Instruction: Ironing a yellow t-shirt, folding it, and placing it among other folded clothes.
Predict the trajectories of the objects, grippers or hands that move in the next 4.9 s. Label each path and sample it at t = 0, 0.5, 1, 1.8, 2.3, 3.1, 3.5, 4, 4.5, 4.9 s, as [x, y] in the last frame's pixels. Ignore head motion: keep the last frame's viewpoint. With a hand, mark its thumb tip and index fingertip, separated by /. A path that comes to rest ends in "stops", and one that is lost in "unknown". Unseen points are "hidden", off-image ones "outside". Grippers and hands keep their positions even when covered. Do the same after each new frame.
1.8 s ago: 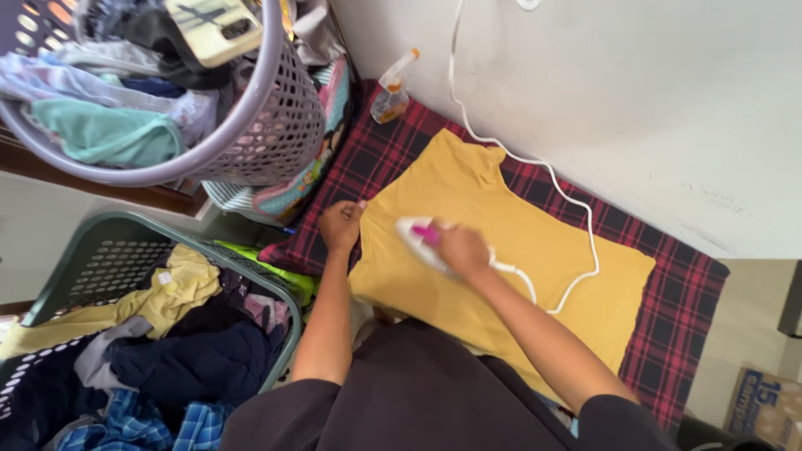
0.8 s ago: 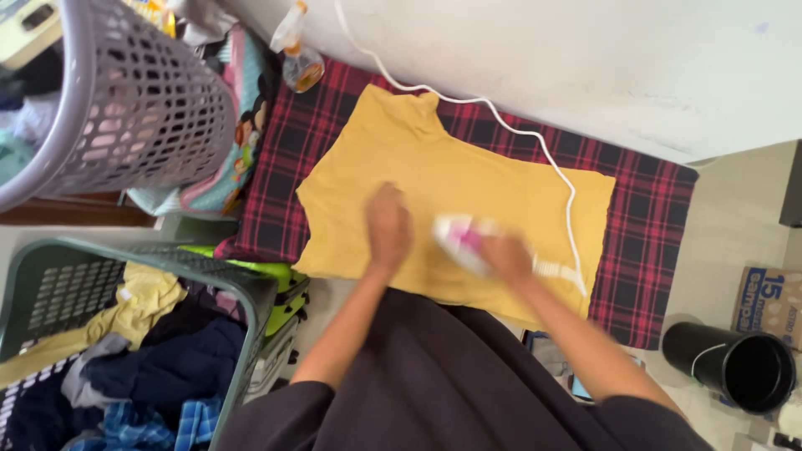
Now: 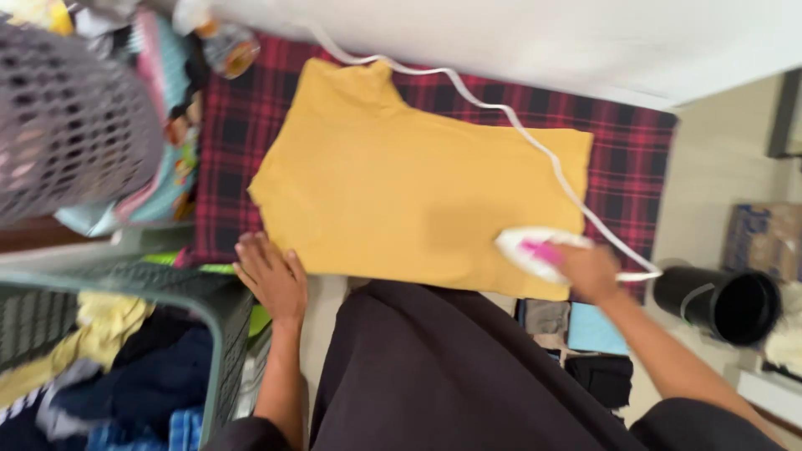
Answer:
white and pink iron: [545, 254] [356, 226] [368, 213] [401, 241] [490, 280] [564, 163] [652, 155] stops
yellow t-shirt: [420, 188] [420, 188] [420, 188] [420, 188] [420, 188] [420, 188] [420, 188] [430, 206] [421, 222] [428, 236]
left hand: [297, 249]/[273, 230] [260, 251]/[254, 255] [257, 189]/[227, 184] [257, 182]/[245, 184] [422, 208]/[421, 173] [416, 205]/[418, 173] [397, 159]/[394, 140] [363, 93]/[371, 85] [318, 183]/[327, 168] [313, 257]/[323, 235]
right hand: [549, 255]/[543, 243] [356, 234]/[334, 233] [364, 213]/[360, 204] [402, 242]/[385, 228] [490, 284]/[481, 271] [555, 150]/[576, 133] [650, 163]/[674, 157] [628, 194]/[649, 195] [563, 220]/[567, 198] [561, 263]/[544, 242]

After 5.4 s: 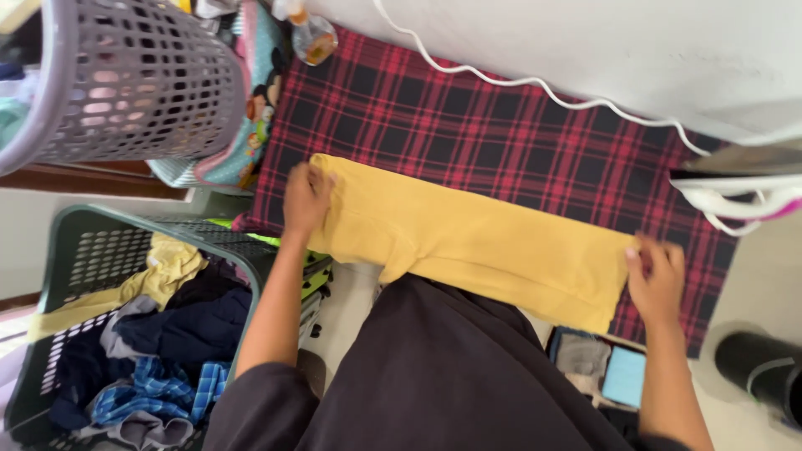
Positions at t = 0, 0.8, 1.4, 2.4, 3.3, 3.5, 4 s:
white and pink iron: [744, 185] [744, 185] [744, 185] [744, 185] [706, 156] [569, 180] [336, 175]
left hand: [333, 175]/[317, 179] [327, 136]/[315, 142] [362, 219]/[369, 204] [325, 190]/[321, 176] [367, 211]/[347, 184] [322, 213]/[312, 211] [314, 210]/[309, 216]
right hand: [628, 251]/[637, 241] [617, 240]/[624, 233] [420, 282]/[420, 264] [415, 218]/[419, 190] [700, 175]/[738, 152] [570, 173]/[590, 148] [331, 178]/[342, 160]

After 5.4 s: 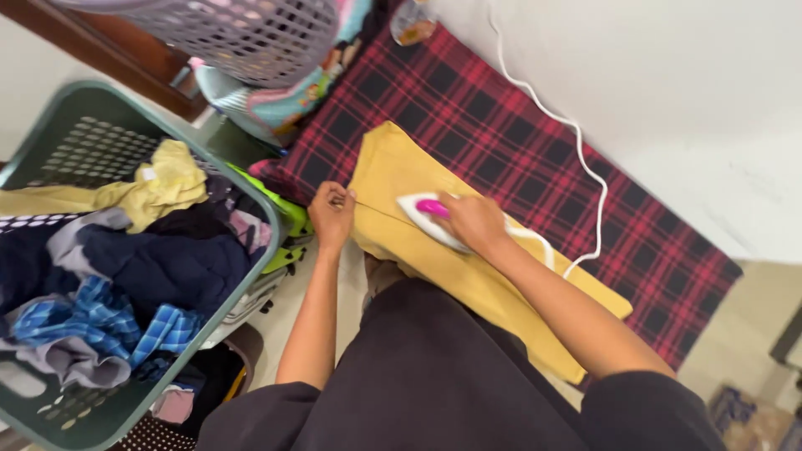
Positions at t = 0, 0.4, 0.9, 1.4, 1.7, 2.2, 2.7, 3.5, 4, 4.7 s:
white and pink iron: [439, 220] [514, 267] [577, 284] [622, 320] [621, 327] [744, 323] [731, 317] stops
yellow t-shirt: [474, 253] [474, 253] [474, 253] [474, 253] [474, 253] [474, 253] [485, 273] [485, 325] [500, 242] [513, 231]
left hand: [352, 191]/[343, 193] [454, 220]/[460, 202] [484, 238]/[492, 209] [529, 279]/[549, 251] [528, 279]/[548, 252] [433, 175]/[440, 144] [404, 177]/[408, 151] [343, 169]/[329, 157] [432, 80]/[419, 77] [423, 211]/[428, 178]
right hand: [430, 219]/[442, 202] [522, 268]/[517, 251] [570, 292]/[570, 276] [618, 314]/[634, 314] [622, 325]/[635, 331] [747, 328]/[775, 334] [609, 320]/[640, 302] [687, 450]/[706, 448] [669, 269]/[682, 271] [555, 327]/[581, 327]

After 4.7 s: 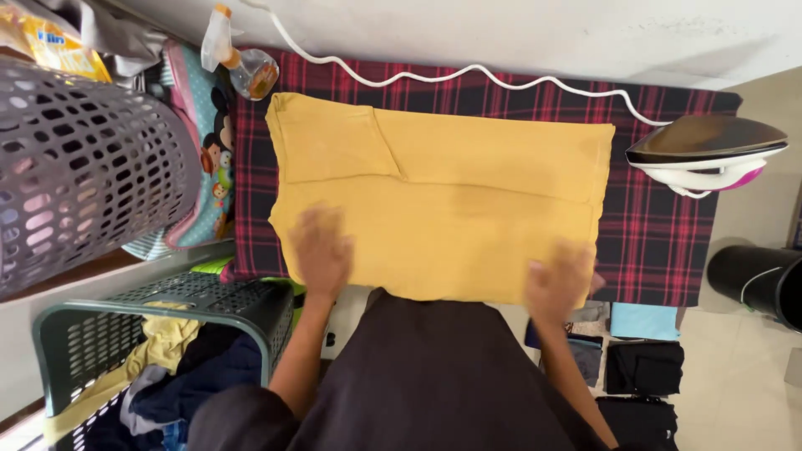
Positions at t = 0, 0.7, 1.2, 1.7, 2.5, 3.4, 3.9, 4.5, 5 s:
yellow t-shirt: [439, 204] [435, 216] [434, 182] [434, 180] [437, 214] [440, 221] [454, 217] [445, 218] [423, 212]
left hand: [349, 241]/[333, 210] [328, 328]/[329, 326] [271, 194]/[280, 187] [275, 226]/[277, 228] [288, 277]/[271, 270] [294, 205]/[332, 219] [316, 216]/[320, 211] [310, 251]/[289, 206] [385, 254]/[374, 219]
right hand: [532, 261]/[559, 243] [581, 312]/[595, 303] [623, 214]/[624, 202] [588, 228]/[590, 236] [594, 255]/[620, 249] [363, 225]/[365, 218] [404, 223]/[413, 218] [382, 245]/[399, 212] [481, 262]/[491, 229]

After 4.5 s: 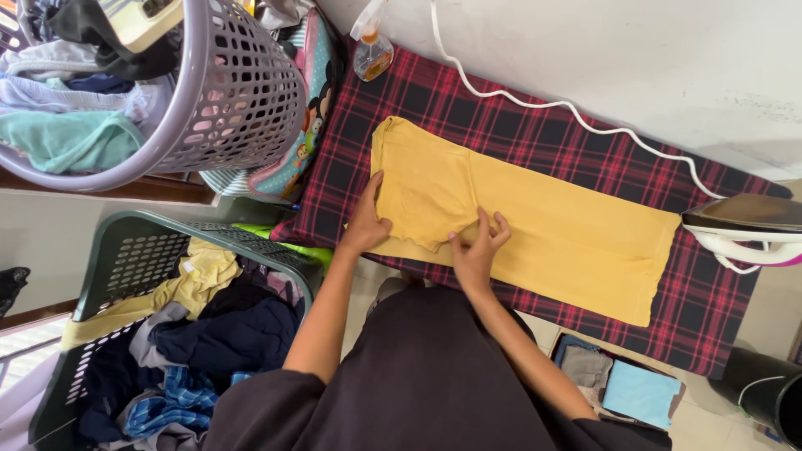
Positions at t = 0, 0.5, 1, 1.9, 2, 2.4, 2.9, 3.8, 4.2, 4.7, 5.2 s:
white and pink iron: [748, 229] [748, 229] [738, 233] [399, 220] [404, 230] [407, 232] [399, 209] [408, 197] [377, 202] [404, 224] [395, 228]
yellow t-shirt: [516, 225] [495, 215] stops
left hand: [384, 219]/[381, 172] [451, 243]/[453, 207] [452, 269]/[450, 232] [360, 222]/[354, 223] [357, 224]/[351, 220] [355, 227]/[351, 225] [354, 229]/[350, 228] [355, 231]/[352, 229] [353, 231]/[351, 229] [351, 234]/[348, 231] [342, 241]/[332, 243]
right hand: [453, 232]/[477, 207] [534, 278]/[552, 250] [721, 245]/[768, 236] [389, 207]/[393, 191] [396, 228]/[400, 213] [396, 227]/[405, 217] [406, 210]/[393, 193] [398, 196]/[403, 179] [370, 203]/[374, 186] [398, 224]/[400, 212] [394, 222]/[390, 211]

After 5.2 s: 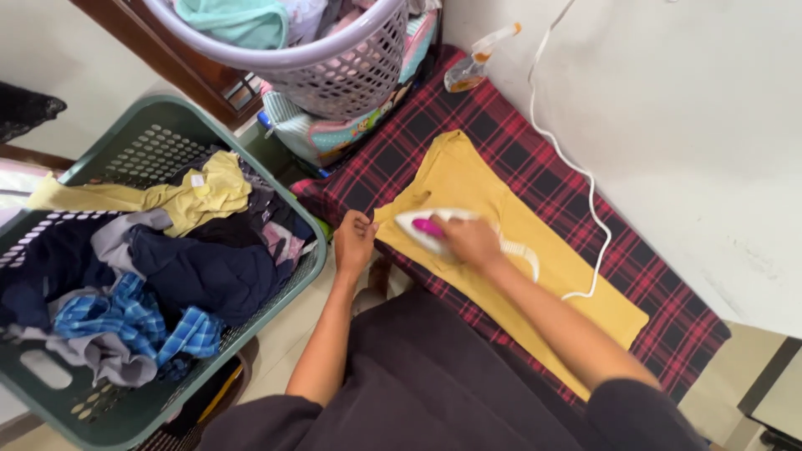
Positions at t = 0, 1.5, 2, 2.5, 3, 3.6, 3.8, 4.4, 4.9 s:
white and pink iron: [436, 232] [623, 354] [742, 355] [733, 349] stops
yellow t-shirt: [511, 256] [511, 256] [511, 256] [525, 272] [541, 251] [482, 220] [490, 218] [484, 223] [536, 277]
left hand: [377, 223]/[367, 222] [482, 242]/[483, 211] [541, 323]/[565, 303] [540, 317]/[564, 295] [538, 276]/[550, 267] [437, 193]/[453, 153] [447, 191]/[456, 158] [478, 246]/[485, 217] [540, 304]/[559, 280]
right hand: [438, 226]/[438, 215] [622, 345]/[638, 342] [729, 362]/[760, 374] [597, 376]/[609, 394] [575, 306]/[610, 297] [492, 246]/[531, 230] [484, 247]/[527, 230] [519, 260]/[526, 250] [550, 307]/[589, 303]

